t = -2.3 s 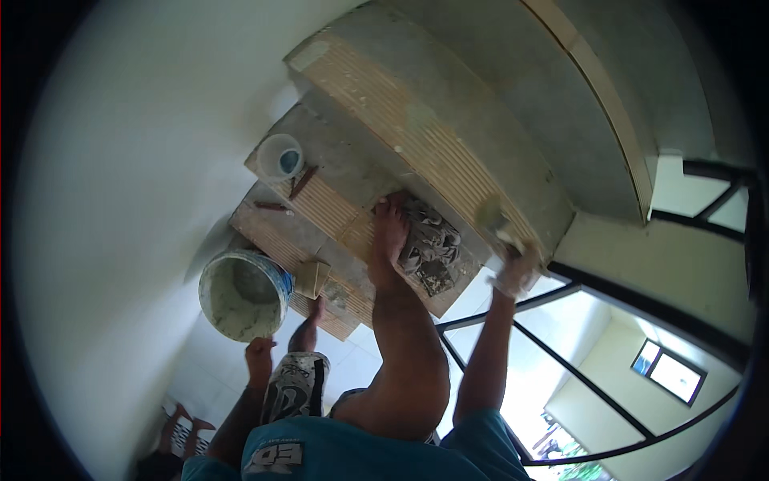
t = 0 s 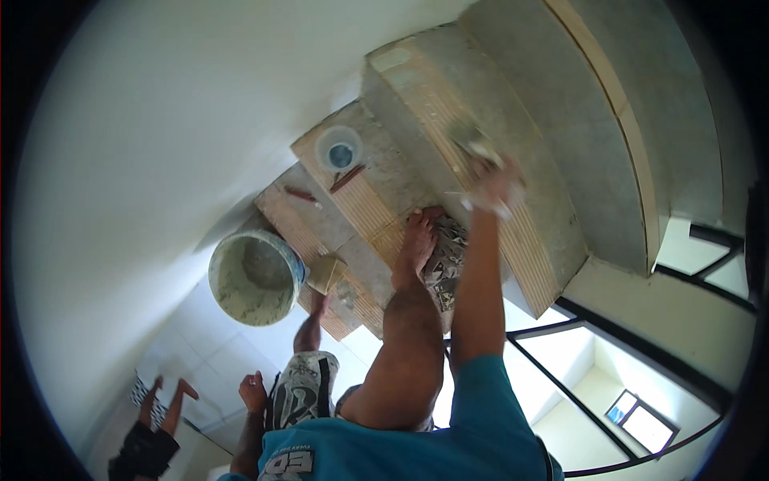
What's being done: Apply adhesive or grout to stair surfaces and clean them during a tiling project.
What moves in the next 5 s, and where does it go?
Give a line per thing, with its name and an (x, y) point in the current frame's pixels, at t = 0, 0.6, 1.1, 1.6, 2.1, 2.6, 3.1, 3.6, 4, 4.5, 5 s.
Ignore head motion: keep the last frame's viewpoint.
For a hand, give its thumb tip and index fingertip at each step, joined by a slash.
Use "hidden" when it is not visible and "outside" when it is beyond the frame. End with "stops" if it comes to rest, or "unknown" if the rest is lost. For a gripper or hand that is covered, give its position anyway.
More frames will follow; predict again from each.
wide paintbrush with pale handle: (478, 147) (540, 271) (548, 288) (439, 169) (497, 168) (503, 151) (407, 83) (487, 112) (401, 84) (424, 56) (458, 83)
left hand: (252, 378)/(252, 386) (245, 366)/(246, 374) (242, 357)/(243, 365) (234, 358)/(235, 366) (254, 373)/(253, 381) (260, 376)/(261, 383) (262, 375)/(264, 383) stops
right hand: (481, 162)/(490, 160) (547, 272)/(554, 275) (554, 296)/(557, 292) (456, 185)/(470, 174) (501, 182)/(513, 179) (502, 155)/(518, 153) (439, 75)/(430, 81) (493, 114)/(499, 111) (438, 68)/(432, 73) (456, 51)/(446, 56) (473, 82)/(470, 85)

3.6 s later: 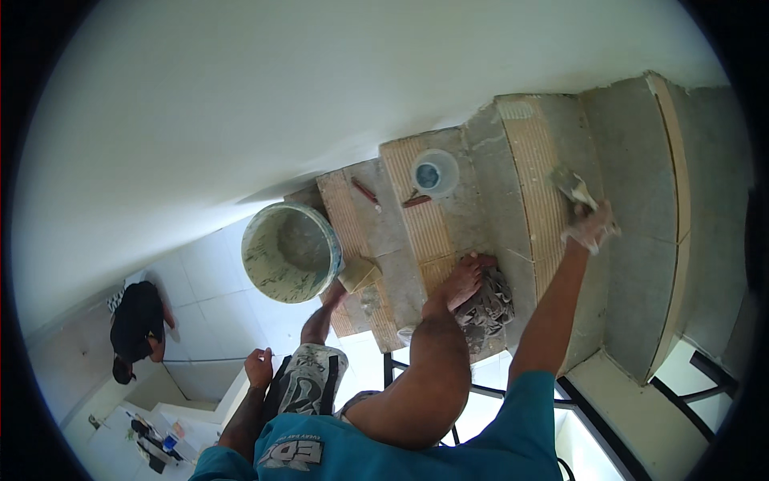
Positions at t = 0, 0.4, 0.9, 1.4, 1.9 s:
wide paintbrush with pale handle: (580, 194) (522, 138) (549, 119) (568, 158) (562, 206)
right hand: (584, 198)/(591, 198) (562, 139)/(552, 140) (579, 128)/(567, 128) (581, 163)/(577, 163) (586, 220)/(577, 216)

